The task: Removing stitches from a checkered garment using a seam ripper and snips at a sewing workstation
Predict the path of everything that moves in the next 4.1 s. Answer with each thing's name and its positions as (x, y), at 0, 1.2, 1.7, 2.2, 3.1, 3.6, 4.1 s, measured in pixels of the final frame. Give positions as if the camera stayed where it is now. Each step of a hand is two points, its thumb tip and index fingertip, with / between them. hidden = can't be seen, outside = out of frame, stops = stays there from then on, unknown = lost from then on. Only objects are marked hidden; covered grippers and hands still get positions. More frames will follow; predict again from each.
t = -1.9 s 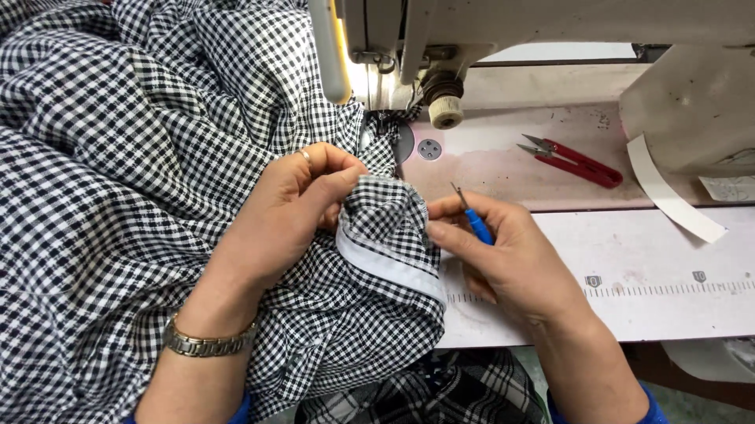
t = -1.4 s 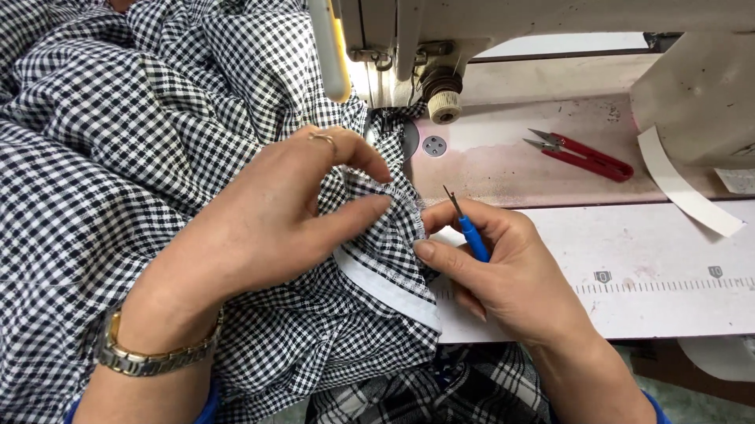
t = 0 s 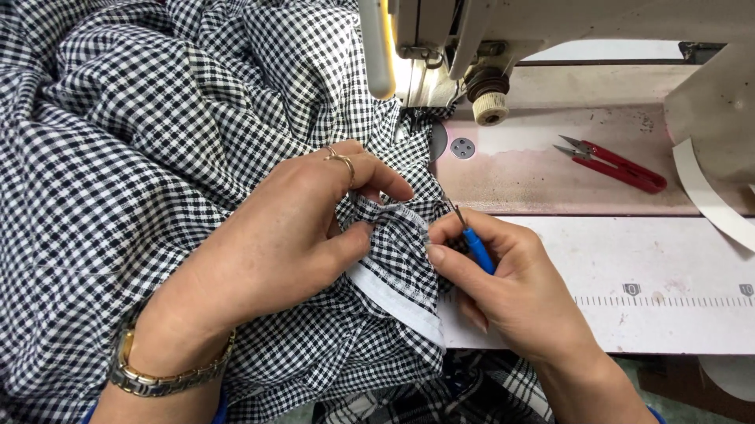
blue-handled seam ripper: (475, 245) (472, 196) (468, 206) (464, 244) (457, 246) (453, 244) (443, 240)
left hand: (356, 229)/(406, 202) (386, 219)/(393, 205) (398, 209)/(400, 207) (394, 204)/(401, 202) (390, 207)/(403, 200) (390, 207)/(400, 202) (398, 210)/(403, 207)
right hand: (428, 249)/(430, 249) (427, 195)/(431, 201) (424, 201)/(426, 207) (425, 216)/(408, 187) (417, 218)/(403, 192) (415, 216)/(402, 193) (404, 207)/(389, 195)

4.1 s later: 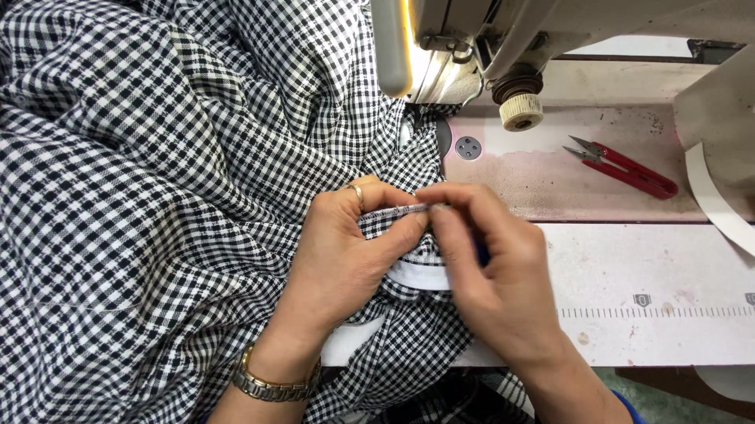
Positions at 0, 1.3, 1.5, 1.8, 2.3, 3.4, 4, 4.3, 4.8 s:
blue-handled seam ripper: (480, 249) (493, 262) (492, 262) (484, 260) hidden (466, 230) (486, 260) (496, 275) (493, 277)
left hand: (423, 215)/(427, 211) (413, 212)/(422, 214) (413, 211)/(422, 214) (419, 216)/(423, 217) (423, 218)/(420, 223) (429, 232)/(427, 228) (414, 217)/(417, 223) (407, 215)/(420, 226) (408, 215)/(418, 228)
right hand: (437, 215)/(418, 202) (448, 229)/(428, 206) (449, 229)/(429, 205) (441, 226)/(429, 204) (506, 187)/(492, 181) (433, 224)/(435, 218) (471, 236)/(437, 220) (449, 243)/(427, 213) (443, 244)/(425, 214)

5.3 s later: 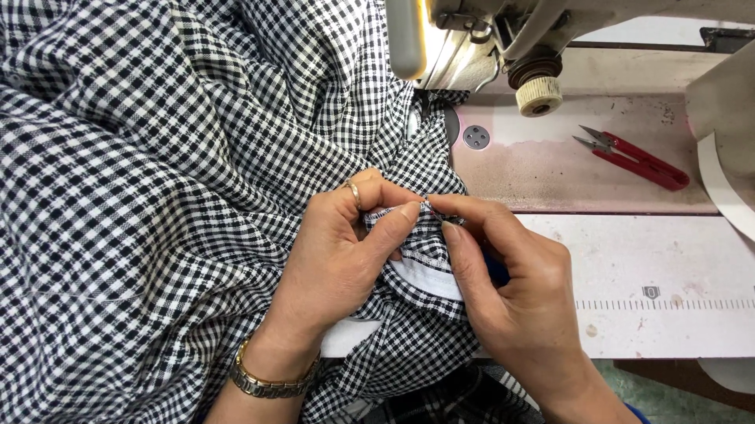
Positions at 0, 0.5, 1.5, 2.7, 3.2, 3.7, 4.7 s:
right hand: (449, 232)/(435, 203) (448, 231)/(434, 204) (468, 232)/(446, 205) (450, 230)/(431, 207) (448, 231)/(428, 205) stops

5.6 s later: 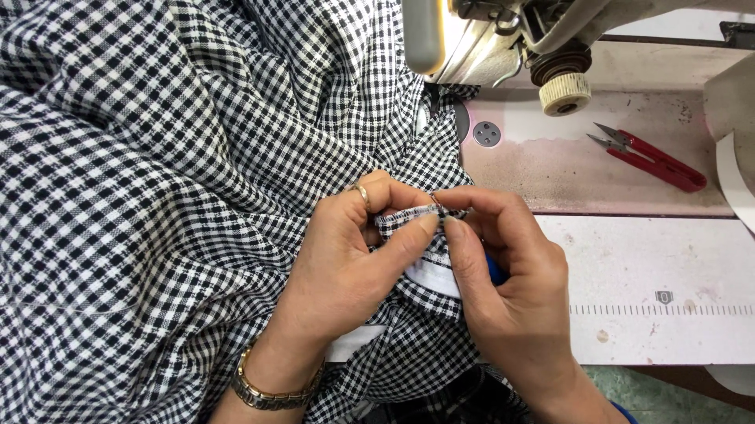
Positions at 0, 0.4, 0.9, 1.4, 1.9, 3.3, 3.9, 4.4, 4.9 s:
blue-handled seam ripper: (493, 267) (501, 270) (510, 272) (510, 273) (506, 272) (506, 276) (500, 271) (516, 278) (512, 277)
right hand: (452, 227)/(439, 202) (516, 198)/(495, 181) (458, 235)/(442, 212) (458, 236)/(442, 209) (457, 234)/(442, 208) (457, 236)/(441, 207) (452, 232)/(442, 209) (464, 237)/(451, 214) (463, 237)/(450, 211)

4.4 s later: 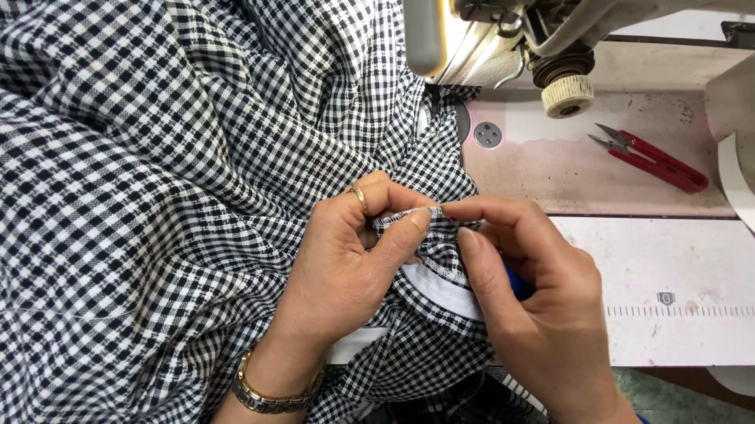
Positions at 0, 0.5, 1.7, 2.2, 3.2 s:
blue-handled seam ripper: (517, 281) (513, 281) (502, 284) (500, 283) hidden
left hand: (425, 214)/(435, 218) (426, 218)/(439, 218) (429, 214)/(432, 228) (424, 216)/(435, 226) (440, 221)/(441, 221)
right hand: (464, 240)/(451, 217) (463, 240)/(449, 214) (457, 244)/(448, 213) (457, 240)/(447, 214) (510, 232)/(494, 208)

